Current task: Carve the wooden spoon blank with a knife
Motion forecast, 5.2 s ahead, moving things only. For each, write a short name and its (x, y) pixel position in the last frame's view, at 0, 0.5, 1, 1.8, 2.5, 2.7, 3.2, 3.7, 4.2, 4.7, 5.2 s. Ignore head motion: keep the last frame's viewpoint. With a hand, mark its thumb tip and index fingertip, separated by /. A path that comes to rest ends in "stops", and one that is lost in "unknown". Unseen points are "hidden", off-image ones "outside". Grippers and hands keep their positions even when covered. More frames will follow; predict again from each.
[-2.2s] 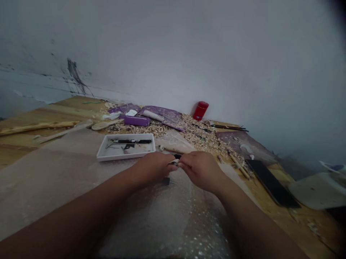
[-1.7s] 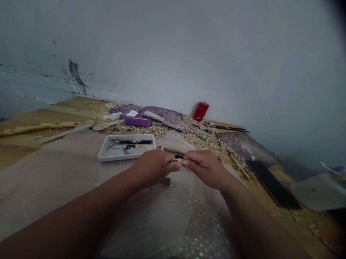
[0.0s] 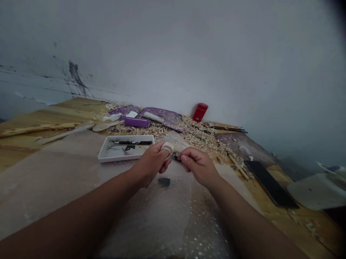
pale carved wooden spoon: (167, 150) (166, 158) (173, 156) (173, 153) (172, 153) (173, 153) (173, 152) stops
small metal carving bit: (177, 155) (176, 155) (180, 150) (181, 150) (180, 150) (179, 150) (176, 153) (177, 152) (181, 148) (182, 147) (188, 143)
left hand: (171, 152)/(170, 155) (172, 161)/(174, 152) (181, 160)/(181, 160) (172, 147)/(171, 167) (172, 147)/(174, 160) (172, 147)/(174, 160) (172, 147)/(174, 161) (173, 148)/(175, 159) (173, 149)/(175, 159) (172, 147)/(176, 159) (171, 147)/(179, 155)
right hand: (182, 157)/(180, 162) (181, 158)/(179, 163) (184, 155)/(181, 159) (184, 155)/(180, 157) (183, 156)/(181, 161) (182, 157)/(180, 161) (181, 158)/(180, 163) (180, 158)/(180, 163) (181, 157)/(181, 162) (182, 157)/(180, 162) (193, 150)/(190, 153)

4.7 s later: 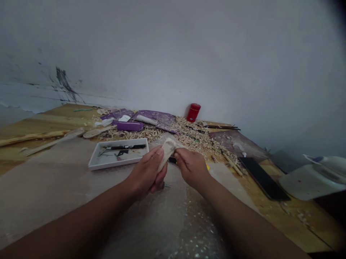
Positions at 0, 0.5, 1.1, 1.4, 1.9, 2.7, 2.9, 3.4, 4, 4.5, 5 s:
small metal carving bit: (174, 149) (180, 145) (182, 149) (181, 151) (177, 152) (175, 151) (173, 153) (176, 151) (179, 148) (178, 150) (170, 157)
left hand: (163, 150)/(167, 162) (162, 150)/(170, 158) (156, 149)/(173, 158) (159, 150)/(173, 158) (164, 153)/(166, 166) (164, 151)/(166, 165) (163, 151)/(167, 166) (161, 147)/(169, 167) (162, 149)/(168, 167) stops
right hand: (174, 159)/(173, 164) (185, 151)/(182, 155) (185, 154)/(180, 154) (184, 157)/(179, 156) (179, 161)/(175, 158) (179, 157)/(176, 158) (177, 158)/(175, 163) (177, 158)/(176, 166) (179, 157)/(178, 165) (179, 158)/(177, 163) (176, 160)/(175, 165)

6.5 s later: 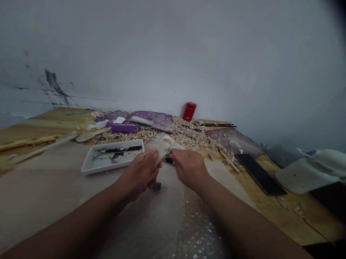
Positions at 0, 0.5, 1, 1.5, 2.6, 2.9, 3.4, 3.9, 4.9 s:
pale carved wooden spoon: (162, 151) (167, 159) (162, 156) (153, 152) (144, 163) (145, 167) (143, 170) stops
small metal carving bit: (168, 152) (176, 144) (178, 143) (168, 151) (152, 171) (152, 173) (149, 181) (150, 177) (149, 181)
left hand: (157, 151)/(160, 167) (164, 156)/(170, 167) (155, 156)/(153, 154) (153, 146)/(157, 148) (146, 140)/(149, 150) (149, 142)/(154, 147) (146, 143)/(150, 150) stops
right hand: (176, 155)/(174, 159) (181, 147)/(175, 144) (180, 145)/(176, 148) (171, 153)/(169, 158) (159, 180)/(153, 179) (161, 180)/(152, 178) (159, 184)/(156, 188) (159, 184)/(157, 188) (158, 182)/(156, 188)

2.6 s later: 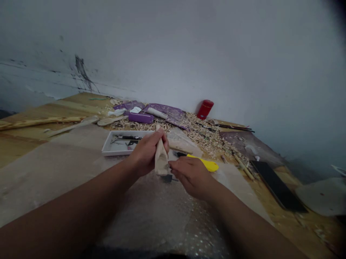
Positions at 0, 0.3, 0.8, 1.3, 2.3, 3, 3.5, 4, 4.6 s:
pale carved wooden spoon: (161, 153) (161, 157) (158, 159) (158, 161) (158, 160) (159, 163) (158, 166) (159, 169) (159, 169)
small metal carving bit: (167, 162) (166, 164) (163, 171) (164, 167) (163, 171) (165, 168) (163, 169) (163, 174) (167, 171)
left hand: (164, 131)/(167, 141) (167, 134)/(170, 139) (164, 134)/(166, 141) (163, 133)/(167, 141) (163, 132)/(168, 140) (166, 134)/(169, 143) (170, 138)/(172, 148) (171, 140)/(172, 150) (172, 141)/(172, 151)
right hand: (174, 172)/(167, 170) (175, 172)/(166, 169) (173, 176)/(169, 179) (173, 175)/(170, 179) (172, 173)/(169, 179) (173, 172)/(169, 178) (173, 173)/(172, 181) stops

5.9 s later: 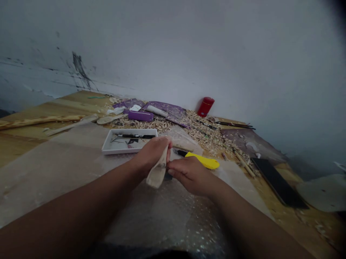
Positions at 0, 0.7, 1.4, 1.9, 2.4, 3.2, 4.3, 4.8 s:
pale carved wooden spoon: (160, 167) (162, 166) (157, 159) (159, 161) (164, 156) (166, 153) (170, 153) (175, 147)
small metal carving bit: (165, 168) (167, 168) (168, 165) (167, 167) (168, 160) (171, 158) (173, 156) (178, 153)
left hand: (171, 141)/(172, 151) (171, 141)/(172, 152) (164, 132)/(167, 141) (166, 135)/(169, 144) (165, 129)/(168, 136) (170, 135)/(173, 146) (178, 142)/(181, 145) (179, 148)/(186, 147)
right hand: (171, 173)/(172, 180) (173, 174)/(174, 180) (177, 168)/(169, 169) (173, 170)/(171, 175) (174, 165)/(172, 169) (177, 159)/(175, 162) (180, 160)/(178, 164) (183, 155)/(178, 158)

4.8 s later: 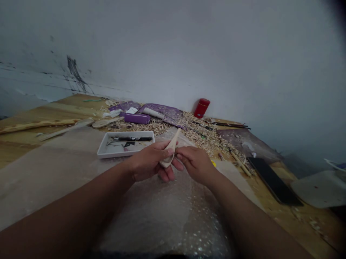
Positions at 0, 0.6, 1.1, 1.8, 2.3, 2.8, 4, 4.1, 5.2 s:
pale carved wooden spoon: (171, 149) (172, 144) (173, 140) (172, 139) (169, 135) (172, 136) (170, 136) (170, 136) (165, 134)
left hand: (175, 150)/(182, 149) (175, 151)/(182, 140) (177, 150)/(180, 138) (176, 149)/(181, 146) (174, 147)/(177, 144) (177, 146)/(179, 148) (170, 142)/(182, 145) (174, 145)/(182, 145) (170, 142)/(177, 143)
right hand: (179, 156)/(175, 159) (179, 157)/(175, 160) (180, 156)/(176, 160) (181, 156)/(174, 154) (180, 158)/(172, 150) (179, 157)/(173, 157) (179, 157)/(171, 154) (179, 156)/(173, 153) (178, 158)/(171, 149)

